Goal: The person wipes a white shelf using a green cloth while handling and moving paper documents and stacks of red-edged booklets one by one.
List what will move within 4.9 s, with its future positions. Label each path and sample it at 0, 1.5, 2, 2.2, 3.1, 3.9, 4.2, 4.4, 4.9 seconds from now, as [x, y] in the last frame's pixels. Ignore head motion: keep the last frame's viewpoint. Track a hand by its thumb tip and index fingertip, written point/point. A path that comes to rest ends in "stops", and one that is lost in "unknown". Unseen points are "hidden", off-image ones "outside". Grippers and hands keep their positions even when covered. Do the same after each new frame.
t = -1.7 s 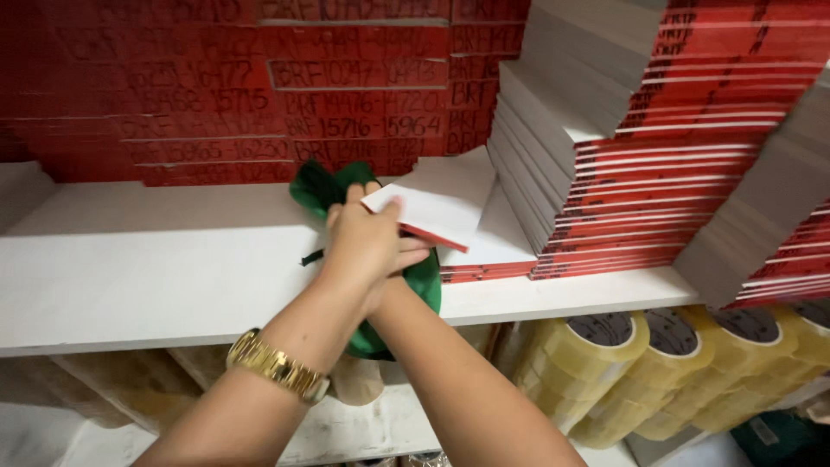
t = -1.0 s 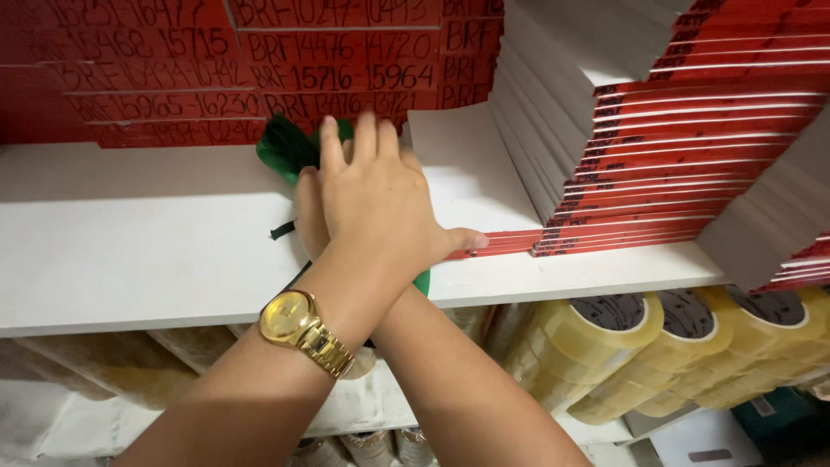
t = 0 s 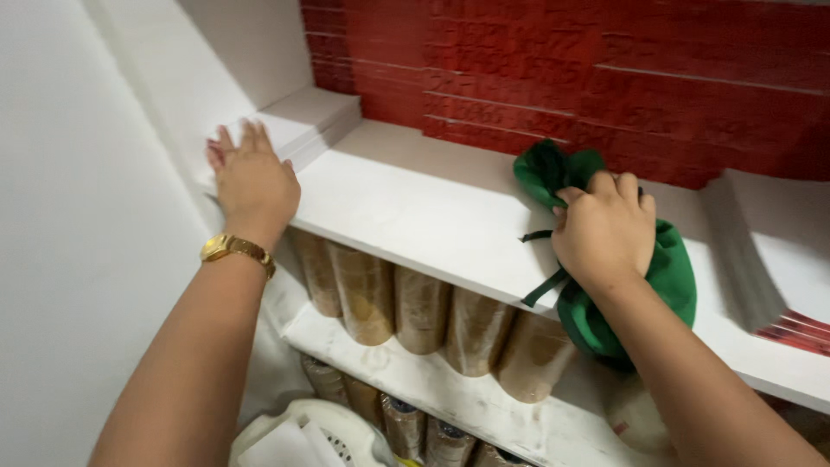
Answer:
green cloth: [616, 259] [528, 246] [641, 250] [502, 257] [675, 247] [562, 244] [591, 246] [510, 257] [681, 226]
white booklet with red spine: [288, 122] [290, 131] [492, 204] [536, 199] [558, 143] [516, 214] [515, 213] [515, 202] [514, 171]
left hand: [291, 171]/[261, 131] [451, 215]/[437, 193] [451, 208]/[435, 188] [448, 209]/[433, 198] [457, 151]/[483, 133] [432, 214]/[454, 217] [433, 214]/[448, 205] [433, 205]/[429, 138] [453, 180]/[435, 186]
right hand: [562, 220]/[566, 212] [496, 201]/[495, 202] [588, 210]/[591, 213] [474, 216]/[470, 217] [657, 210]/[652, 189] [519, 201]/[520, 209] [560, 203]/[553, 215] [475, 221]/[477, 219] [673, 194]/[667, 176]

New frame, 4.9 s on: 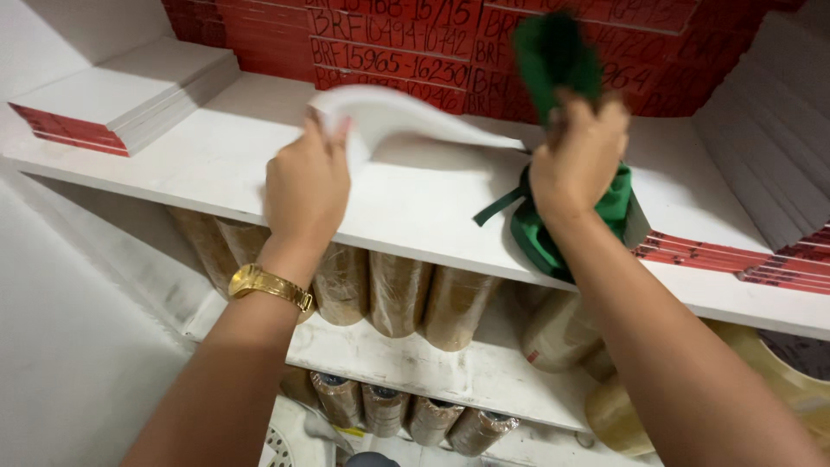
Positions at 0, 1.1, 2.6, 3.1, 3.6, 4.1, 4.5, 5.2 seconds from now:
green cloth: [571, 169] [516, 183] [505, 159] [506, 185] [553, 223] [552, 194] [550, 192] [462, 194]
white booklet with red spine: [409, 121] [403, 152] [668, 175] [677, 176] stops
white booklet with red spine: [126, 78] [126, 78] [126, 78] [126, 78] [126, 78] [126, 78] [115, 91] [393, 187]
left hand: [346, 136]/[329, 145] [341, 141]/[331, 140] [672, 255]/[627, 194] [699, 252]/[744, 255] [591, 166]/[593, 115] [135, 144]/[85, 84] [131, 149]/[121, 140] [359, 224]/[344, 227]
right hand: [562, 137]/[556, 120] [480, 156]/[471, 145] [495, 173]/[488, 179] [495, 171]/[490, 177] [528, 168]/[542, 151] [508, 168]/[495, 148] [506, 174]/[489, 147] [432, 184]/[425, 170]

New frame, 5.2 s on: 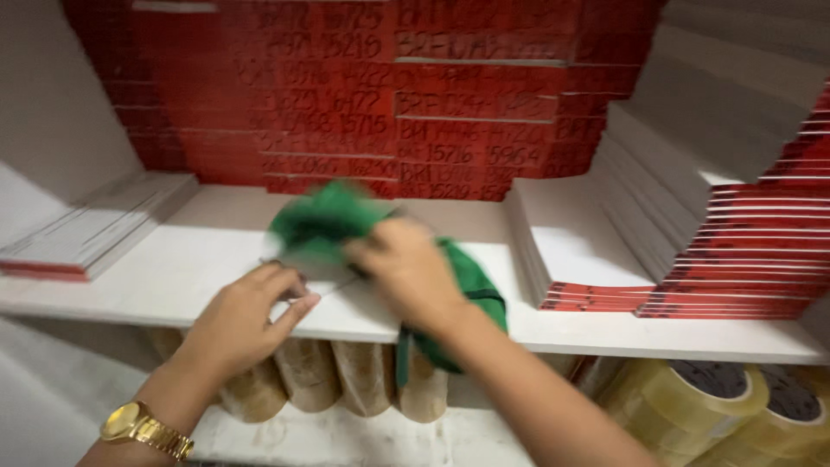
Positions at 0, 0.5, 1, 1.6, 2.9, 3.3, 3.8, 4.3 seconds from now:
green cloth: [396, 266] [366, 300] [419, 277] [379, 285] [445, 239] [417, 255] [377, 286] [479, 254]
white booklet with red spine: [340, 266] [341, 268] [329, 267] [339, 255] [363, 241] [344, 252] [377, 241] [335, 275]
left hand: [309, 305]/[297, 308] [289, 289]/[282, 267] [298, 273]/[269, 256] [280, 274]/[257, 264] [330, 294]/[327, 280] [334, 297]/[327, 290] [329, 298]/[325, 291] [335, 346]/[315, 300]
right hand: [368, 262]/[360, 250] [331, 275]/[335, 268] [381, 247]/[380, 250] [344, 260]/[343, 260] [438, 227]/[423, 205] [380, 248]/[374, 236] [343, 273]/[330, 265] [444, 233]/[435, 228]

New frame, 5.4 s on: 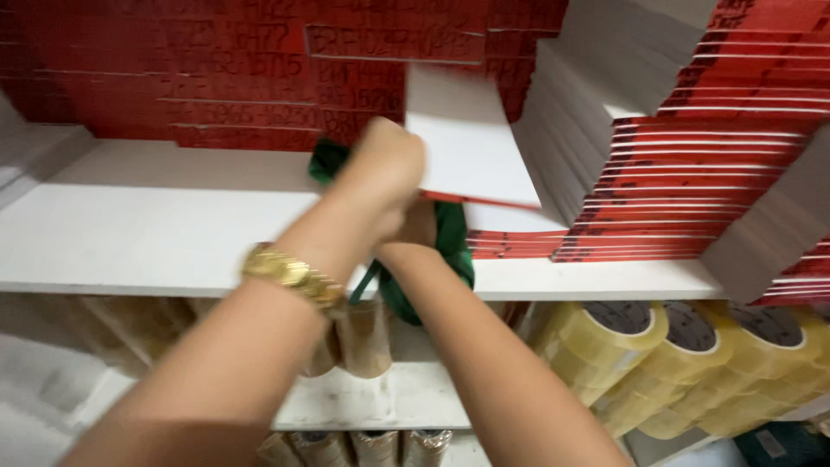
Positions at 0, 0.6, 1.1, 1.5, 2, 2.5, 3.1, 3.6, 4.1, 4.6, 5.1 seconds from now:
green cloth: [415, 246] [376, 188] [388, 198] [431, 237] [401, 206] [393, 211] [228, 249] [289, 231] [309, 218] [387, 207] [414, 210]
white booklet with red spine: [467, 140] [508, 173] [503, 170] [498, 175] stops
printed form booklet with red spine: [29, 153] [29, 153] [29, 153] [29, 153] outside outside [232, 205] [208, 215] [197, 215] [204, 207] [198, 225]
left hand: [426, 159]/[436, 152] [493, 197]/[458, 146] [577, 232]/[539, 194] [453, 165]/[427, 143] outside [35, 243]/[39, 236] [151, 248]/[155, 246] [162, 235]/[156, 216] [133, 232]/[113, 202] [182, 245]/[192, 230] [166, 294]/[177, 274]
right hand: [380, 197]/[377, 190] [367, 211]/[359, 190] [369, 202]/[363, 194] [402, 171]/[411, 176] [354, 195]/[345, 181] [342, 186]/[338, 177] [180, 238]/[161, 222] [239, 211]/[243, 214] [264, 196]/[263, 207] [345, 185]/[344, 178] [377, 181]/[380, 175]

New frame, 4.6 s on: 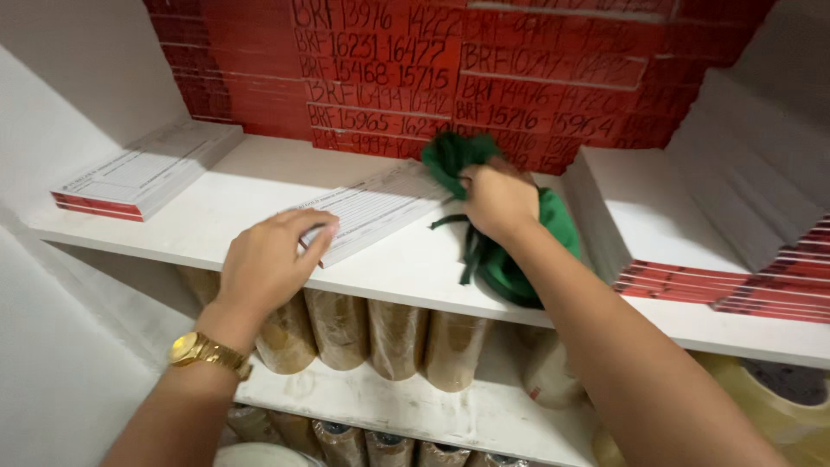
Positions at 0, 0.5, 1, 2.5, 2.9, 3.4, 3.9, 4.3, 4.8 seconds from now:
green cloth: [508, 223] [537, 229] [550, 219] [527, 228] [538, 239] [506, 191] [515, 204] [543, 242] [563, 224]
printed form booklet with red spine: [370, 210] [364, 226] [385, 188] [384, 181] [487, 115] [645, 194] [668, 197] [653, 200] [653, 200]
left hand: [329, 242]/[333, 228] [314, 287]/[322, 268] [295, 166]/[290, 171] [306, 180]/[306, 175] [553, 132]/[567, 108] [683, 278]/[681, 256] [726, 286]/[726, 265] [589, 194]/[589, 167] [178, 198]/[136, 163]
right hand: [470, 197]/[466, 190] [504, 196]/[503, 189] [533, 183]/[528, 177] [499, 201]/[493, 198] [507, 203]/[502, 203] [500, 202]/[495, 202] [489, 216]/[496, 201] [505, 204]/[502, 206] [521, 213]/[518, 195]

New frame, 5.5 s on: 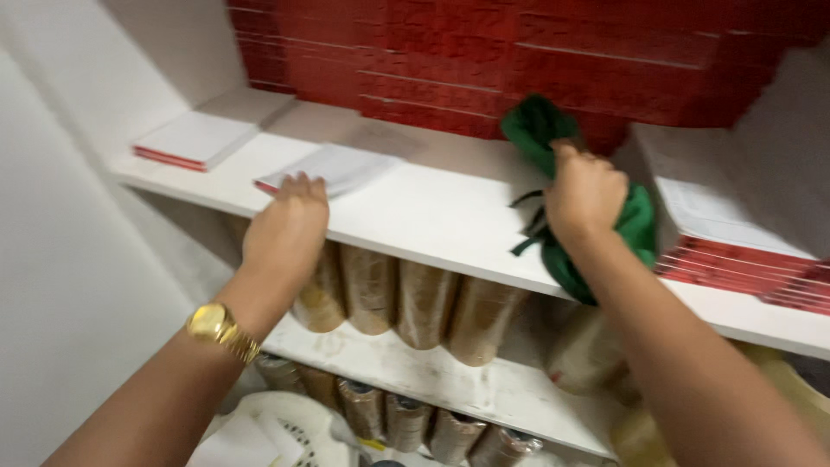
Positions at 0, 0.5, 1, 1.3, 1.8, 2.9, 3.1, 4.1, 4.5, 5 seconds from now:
green cloth: [586, 208] [468, 217] [454, 223] [552, 201] [513, 205] [454, 200] [498, 192] [580, 202] [576, 229] [539, 184]
printed form booklet with red spine: [340, 165] [464, 174] [458, 176] [443, 184] [447, 185] [447, 174] [426, 176] [467, 166] [598, 50] [694, 187]
left hand: [312, 204]/[314, 197] [396, 199]/[385, 192] [404, 194]/[381, 187] [407, 186]/[368, 164] [416, 193]/[375, 170] [384, 185]/[398, 194] [376, 191]/[393, 191] [393, 171]/[395, 172] [501, 88]/[498, 92] [711, 227]/[636, 200]
right hand: [560, 188]/[561, 162] [440, 201]/[416, 185] [435, 187]/[422, 190] [509, 176]/[498, 177] [478, 177]/[466, 177] [424, 178]/[417, 165] [463, 173]/[457, 171] [546, 171]/[544, 155] [544, 180]/[535, 183] [535, 180]/[516, 172]

